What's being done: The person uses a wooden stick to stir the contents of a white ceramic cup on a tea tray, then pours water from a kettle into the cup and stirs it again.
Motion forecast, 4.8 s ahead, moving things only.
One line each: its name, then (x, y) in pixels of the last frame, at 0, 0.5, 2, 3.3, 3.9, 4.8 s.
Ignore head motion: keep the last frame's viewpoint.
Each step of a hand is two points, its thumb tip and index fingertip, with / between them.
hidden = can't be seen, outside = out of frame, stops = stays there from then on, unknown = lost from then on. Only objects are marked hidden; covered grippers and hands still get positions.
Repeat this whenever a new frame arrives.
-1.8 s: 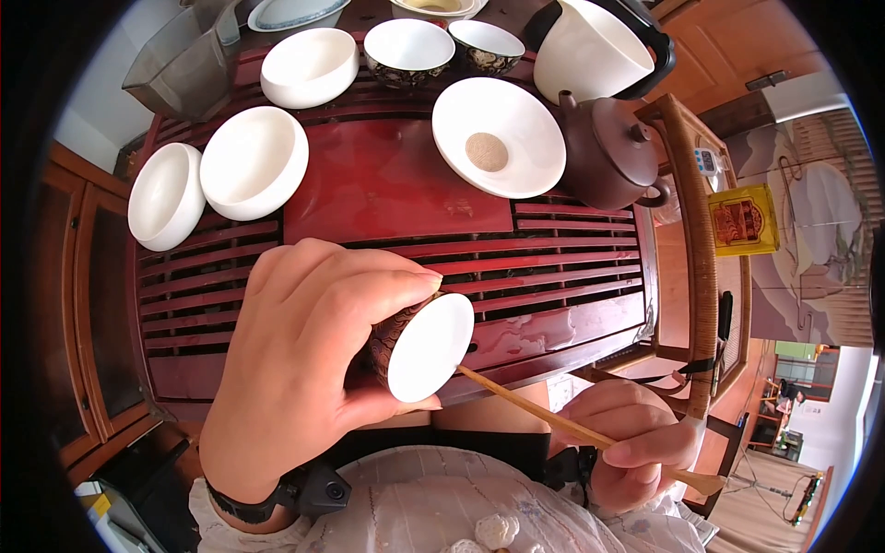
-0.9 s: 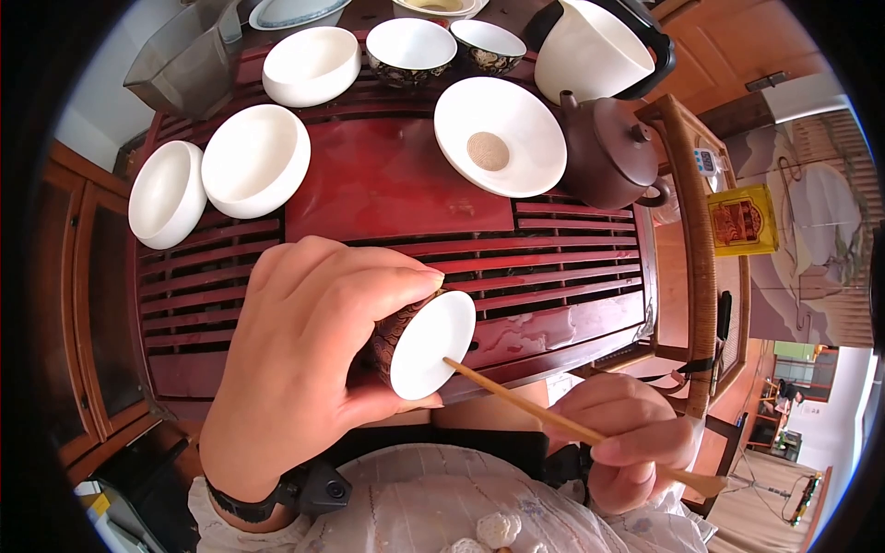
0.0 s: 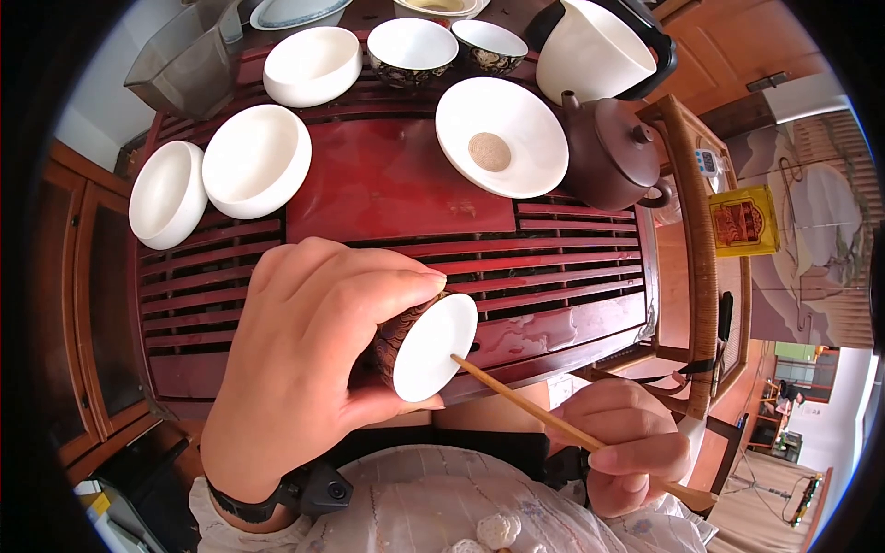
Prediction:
dark patterned teacup with white interior: (427, 346) (425, 345) (423, 343) (416, 339) (423, 336) (413, 330)
wooden tea stick: (579, 437) (546, 416) (599, 393) (543, 397) (555, 391) (532, 419)
left hand: (432, 391)/(425, 287) (431, 389)/(425, 286) (432, 392)/(424, 282) (401, 382)/(410, 264) (430, 407)/(412, 267) (412, 396)/(385, 274)
right hand: (620, 486)/(601, 458) (570, 461)/(553, 434) (662, 442)/(631, 417) (584, 442)/(553, 409) (590, 436)/(565, 403) (532, 475)/(555, 436)

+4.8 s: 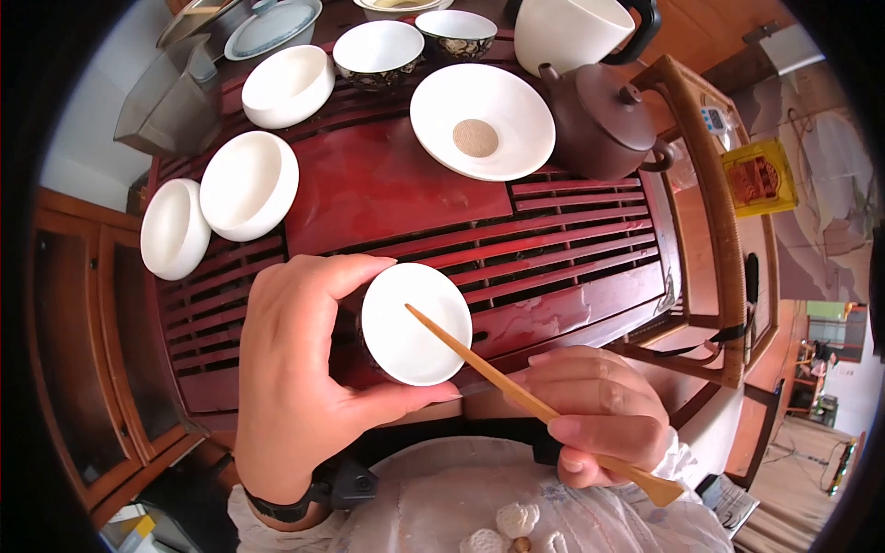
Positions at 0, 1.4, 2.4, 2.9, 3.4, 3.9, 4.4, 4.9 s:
dark patterned teacup with white interior: (416, 325) (407, 340) stops
wooden tea stick: (536, 406) (517, 418) (517, 423) (513, 431) (523, 421) (514, 427) (513, 433) (514, 440)
left hand: (425, 390)/(379, 274) (426, 383)/(393, 275) (435, 391)/(397, 279) (435, 390)/(399, 282) (443, 376)/(402, 283) (441, 372)/(400, 280) (438, 372)/(396, 282) (430, 380)/(389, 279)
right hand: (542, 464)/(559, 423) (515, 454)/(517, 437) (522, 473)/(512, 446) (522, 470)/(508, 451) (529, 473)/(515, 450) (517, 481)/(505, 455) (514, 477)/(506, 457) (520, 485)/(507, 460)

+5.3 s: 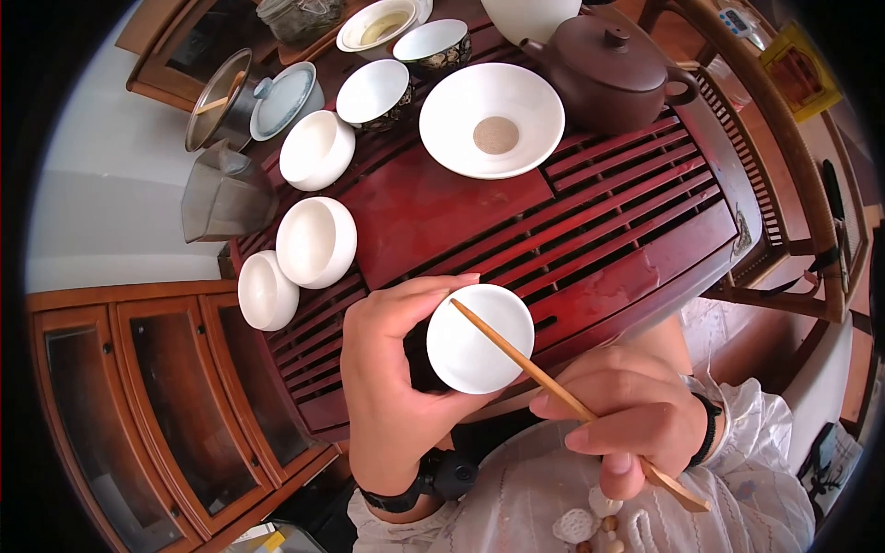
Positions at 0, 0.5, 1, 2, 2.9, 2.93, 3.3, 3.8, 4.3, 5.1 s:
wooden tea stick: (578, 406) (570, 417) (568, 426) (578, 409) (593, 398) (593, 399) (593, 398) (610, 380) (596, 393) (574, 408)
left hand: (518, 364)/(452, 292) (516, 363)/(456, 293) (515, 362)/(452, 293) (521, 363)/(459, 290) (488, 369)/(435, 268) (484, 369)/(441, 269) (502, 369)/(459, 269) (514, 371)/(437, 289) (513, 367)/(440, 294) (511, 361)/(444, 292)
right hand: (577, 458)/(562, 438) (580, 466)/(557, 441) (583, 463)/(561, 440) (582, 451)/(564, 439) (556, 428)/(568, 410) (555, 428)/(567, 411) (557, 431)/(566, 410) (579, 418)/(584, 391) (580, 429)/(576, 406) (560, 447)/(559, 424)

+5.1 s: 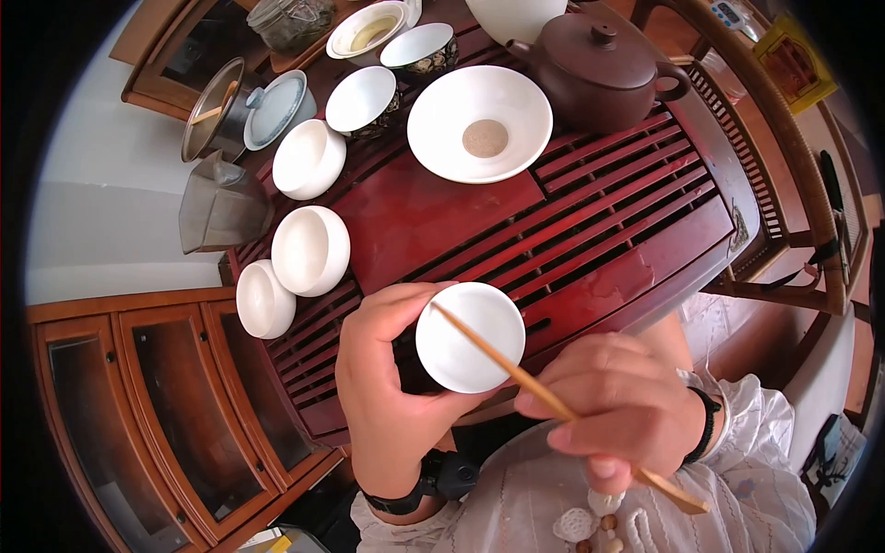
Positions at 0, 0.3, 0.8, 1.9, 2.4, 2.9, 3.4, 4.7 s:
wooden tea stick: (566, 411) (557, 423) (552, 431) (559, 404) (558, 411) (554, 423) (599, 395) (586, 397)
right hand: (553, 449)/(549, 428) (551, 455)/(545, 433) (556, 456)/(540, 438) (560, 448)/(544, 427) (558, 452)/(541, 435) (560, 448)/(542, 432) (577, 419)/(566, 403) (586, 438)/(559, 412)

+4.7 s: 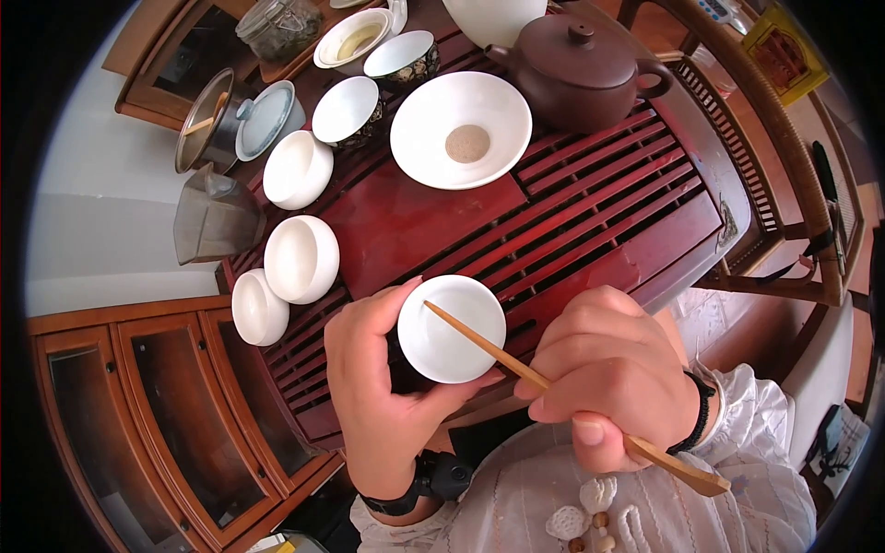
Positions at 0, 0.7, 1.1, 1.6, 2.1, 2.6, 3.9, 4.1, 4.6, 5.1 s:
left hand: (490, 368)/(412, 290) (483, 367)/(414, 291) (482, 367)/(416, 291) (482, 368)/(419, 293) (476, 366)/(412, 290) (477, 367)/(416, 291) (472, 368)/(413, 292) (473, 369)/(417, 294) (471, 369)/(413, 292) (482, 368)/(422, 295)
right hand: (568, 436)/(544, 411) (575, 441)/(551, 411) (582, 442)/(551, 414) (585, 442)/(554, 413) (590, 443)/(559, 415) (558, 439)/(547, 413) (580, 452)/(558, 419) (574, 446)/(555, 419) (580, 461)/(552, 427) (577, 460)/(549, 424)

